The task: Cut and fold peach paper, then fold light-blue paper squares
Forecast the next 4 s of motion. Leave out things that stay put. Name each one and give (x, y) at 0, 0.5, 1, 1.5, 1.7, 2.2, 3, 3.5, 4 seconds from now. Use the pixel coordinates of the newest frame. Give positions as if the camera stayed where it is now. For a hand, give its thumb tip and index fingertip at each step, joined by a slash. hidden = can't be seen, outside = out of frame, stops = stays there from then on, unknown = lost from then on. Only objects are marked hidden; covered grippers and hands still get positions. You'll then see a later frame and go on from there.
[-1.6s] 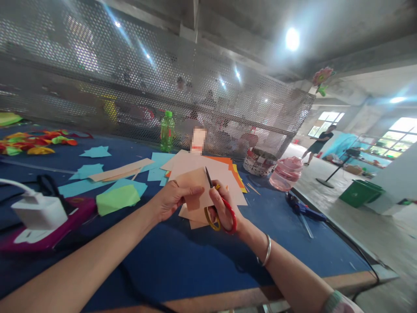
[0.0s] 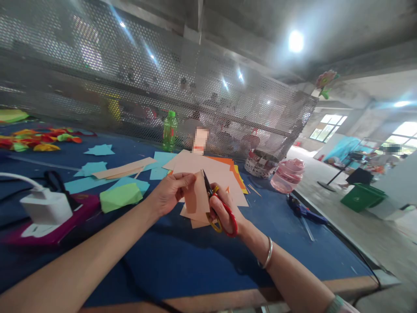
red and yellow scissors: (215, 206) (216, 205) (216, 205) (215, 205) (215, 205) (214, 204) (215, 205) (223, 196) (223, 195)

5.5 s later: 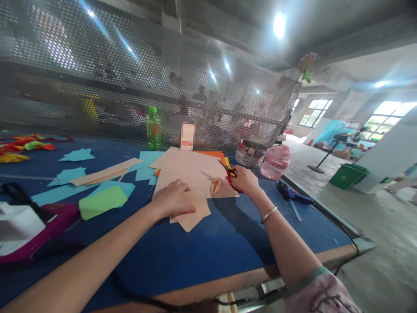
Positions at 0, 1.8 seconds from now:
red and yellow scissors: (231, 176) (216, 179)
small peach paper square: (192, 210) (187, 217)
left hand: (194, 208)/(189, 194) (172, 177)/(169, 175)
right hand: (230, 176)/(230, 172) (218, 182)/(215, 176)

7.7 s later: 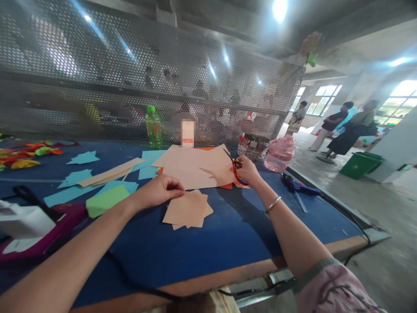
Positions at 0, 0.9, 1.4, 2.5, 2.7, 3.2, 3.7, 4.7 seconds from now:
red and yellow scissors: (236, 166) (236, 168) (234, 166) (232, 165) (231, 164) (236, 163) (230, 162) (214, 160)
large peach paper sheet: (196, 168) (196, 168) (196, 168) (193, 167) (193, 166) (193, 152) (194, 157) (186, 162)
left hand: (187, 194)/(183, 197) (176, 213)/(192, 206) (171, 170)/(180, 165) (173, 173)/(161, 168) (174, 179)/(166, 174) (167, 168)/(165, 166) (169, 174)/(167, 169) (172, 178)/(169, 173)

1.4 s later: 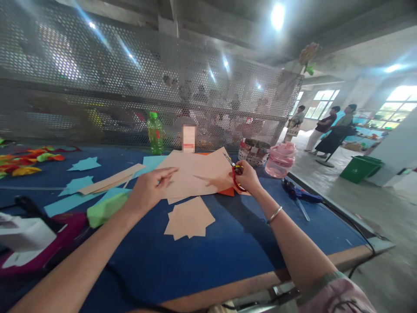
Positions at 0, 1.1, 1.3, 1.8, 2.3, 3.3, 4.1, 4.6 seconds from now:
red and yellow scissors: (236, 172) (234, 172) (233, 171) (238, 169) (232, 169) (216, 168) (195, 175) (194, 175)
large peach paper sheet: (197, 174) (196, 174) (195, 174) (196, 159) (196, 164) (189, 170) (197, 177) (197, 177)
left hand: (174, 178)/(182, 173) (175, 180)/(163, 175) (176, 186)/(168, 181) (169, 176)/(167, 173) (172, 182)/(169, 176) (174, 186)/(172, 181) stops

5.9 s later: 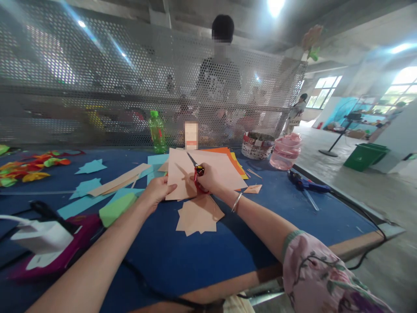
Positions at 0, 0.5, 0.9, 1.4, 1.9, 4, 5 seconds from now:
red and yellow scissors: (199, 172) (208, 167) (215, 206) (215, 210) (206, 208) (252, 210) (252, 210)
large peach paper sheet: (203, 174) (199, 172) (191, 162) (194, 159) (181, 162) (183, 183) (178, 225)
left hand: (182, 187)/(179, 181) (178, 185)/(177, 182) (172, 178)/(171, 175) (176, 173)/(173, 169) (179, 174)/(175, 170) (155, 172)/(148, 164) (200, 212)/(204, 202)
right hand: (191, 178)/(195, 172) (205, 172)/(205, 167) (218, 212)/(212, 206) (196, 171)/(196, 180) (193, 206)/(194, 203) (204, 203)/(206, 209) (229, 220)/(219, 225)

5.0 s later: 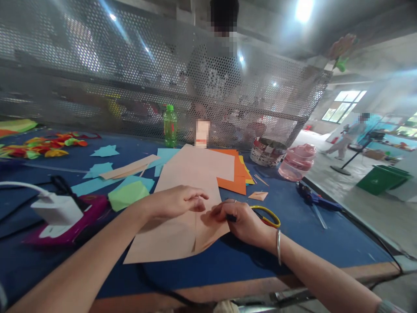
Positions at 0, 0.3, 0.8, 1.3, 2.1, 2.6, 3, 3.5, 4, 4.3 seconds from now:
large peach paper sheet: (180, 219) (183, 212) (184, 203) (182, 198) (184, 196) (184, 196) (184, 197) (184, 191) stops
left hand: (204, 209)/(209, 200) (207, 207)/(211, 201) (205, 201)/(207, 202) (191, 167)/(192, 180) (163, 194)/(163, 192) (163, 194)/(166, 189) unknown
right hand: (232, 222)/(220, 226) (230, 223)/(222, 225) (223, 213)/(221, 215) (217, 203)/(220, 203) (213, 200)/(221, 200) (214, 200)/(222, 202) (214, 201)/(220, 202) (213, 202)/(221, 202) (217, 200)/(217, 188) (217, 202)/(218, 188)

